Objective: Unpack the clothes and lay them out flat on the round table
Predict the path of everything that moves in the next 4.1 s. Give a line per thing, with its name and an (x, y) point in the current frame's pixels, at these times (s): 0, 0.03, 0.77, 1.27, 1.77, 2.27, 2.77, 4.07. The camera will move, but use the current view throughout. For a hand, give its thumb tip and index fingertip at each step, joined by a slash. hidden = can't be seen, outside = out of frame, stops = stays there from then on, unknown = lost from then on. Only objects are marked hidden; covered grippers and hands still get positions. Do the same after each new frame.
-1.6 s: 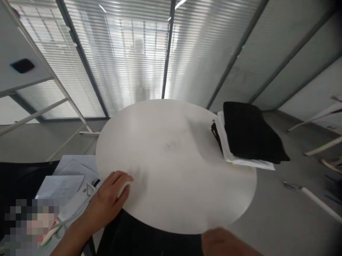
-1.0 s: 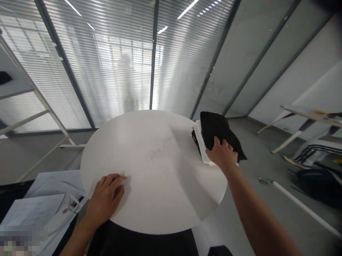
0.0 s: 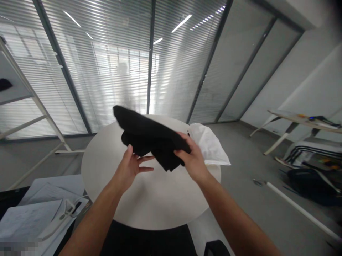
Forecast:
plain black garment: (154, 139) (146, 142) (113, 150) (112, 170) (113, 164) (115, 164) (121, 159) (123, 152)
left hand: (134, 144)/(144, 142) (131, 144)/(141, 143) (88, 167)/(91, 161) unknown
right hand: (177, 150)/(175, 133) (170, 155)/(168, 138) (147, 132)/(143, 133) (143, 143)/(138, 138) (130, 159)/(129, 147) (135, 139)/(133, 140) (138, 137)/(136, 138) (139, 147)/(135, 146)

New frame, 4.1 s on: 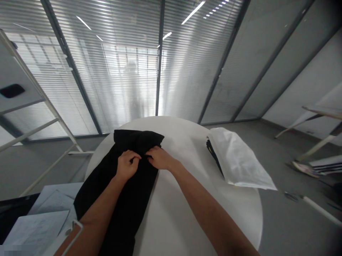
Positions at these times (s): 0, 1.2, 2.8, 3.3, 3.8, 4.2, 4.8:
plain black garment: (128, 188) (129, 181) (135, 194) stops
white garment: (239, 159) (239, 159) (229, 152) (224, 128) (155, 138) (127, 143) (109, 206)
left hand: (136, 157)/(141, 159) (140, 156)/(143, 158) (137, 157)/(141, 158) (143, 154)/(149, 155) (124, 144)/(129, 139) (119, 168)/(117, 158) (101, 191)/(106, 186)
right hand: (149, 158)/(144, 157) (177, 149)/(174, 144) (233, 146)/(228, 140) (233, 121)/(229, 112) (166, 134)/(161, 123) (156, 140)/(149, 131) (131, 207)/(115, 191)

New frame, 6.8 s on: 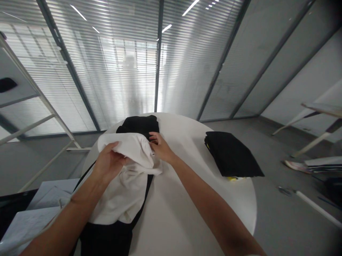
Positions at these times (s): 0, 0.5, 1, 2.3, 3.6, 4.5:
white garment: (127, 174) (131, 171) (132, 169) (149, 153) (137, 173) (137, 173)
black garment with white trim: (232, 154) (232, 154) (232, 154) (232, 154) (236, 152) (192, 133)
left hand: (120, 144)/(120, 139) (107, 137)/(116, 133) (107, 135)/(118, 126) (141, 120)/(142, 116) (148, 147)/(151, 143) (164, 150)/(152, 127)
right hand: (150, 143)/(148, 133) (148, 152)/(138, 140) (148, 141)/(150, 132) (154, 158)/(153, 158) (220, 144)/(217, 135) (203, 127)/(199, 115)

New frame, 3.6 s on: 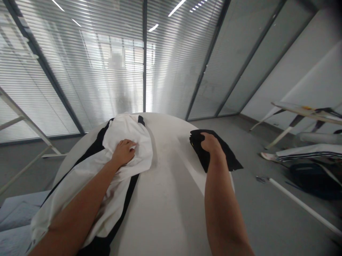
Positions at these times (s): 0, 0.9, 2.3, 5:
black garment with white trim: (216, 149) (169, 133) (86, 185) (109, 163)
left hand: (133, 149)/(136, 145) (146, 152)/(134, 128) (67, 171)/(63, 158) (123, 123)/(117, 128)
right hand: (203, 142)/(201, 133) (181, 127)/(177, 115) (136, 151)/(129, 149) (144, 145)/(140, 148)

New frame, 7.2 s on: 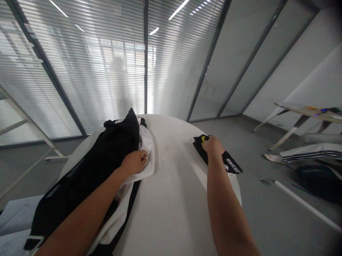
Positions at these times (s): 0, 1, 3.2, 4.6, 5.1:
black T-shirt with yellow and white print: (216, 153) (163, 138) (117, 161) (119, 164) (118, 161)
left hand: (145, 158)/(146, 158) (141, 143)/(136, 127) unknown
right hand: (204, 142)/(208, 139) (175, 124)/(174, 118) (136, 162)/(132, 147) (134, 157)/(132, 142) (138, 139)/(130, 135)

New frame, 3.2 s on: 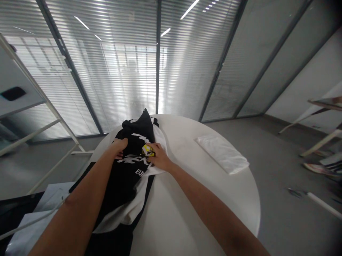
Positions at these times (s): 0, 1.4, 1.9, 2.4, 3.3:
right hand: (149, 159)/(146, 145) (149, 153)/(148, 139) (152, 137)/(145, 133) (156, 124)/(158, 120) (205, 144)/(205, 141)

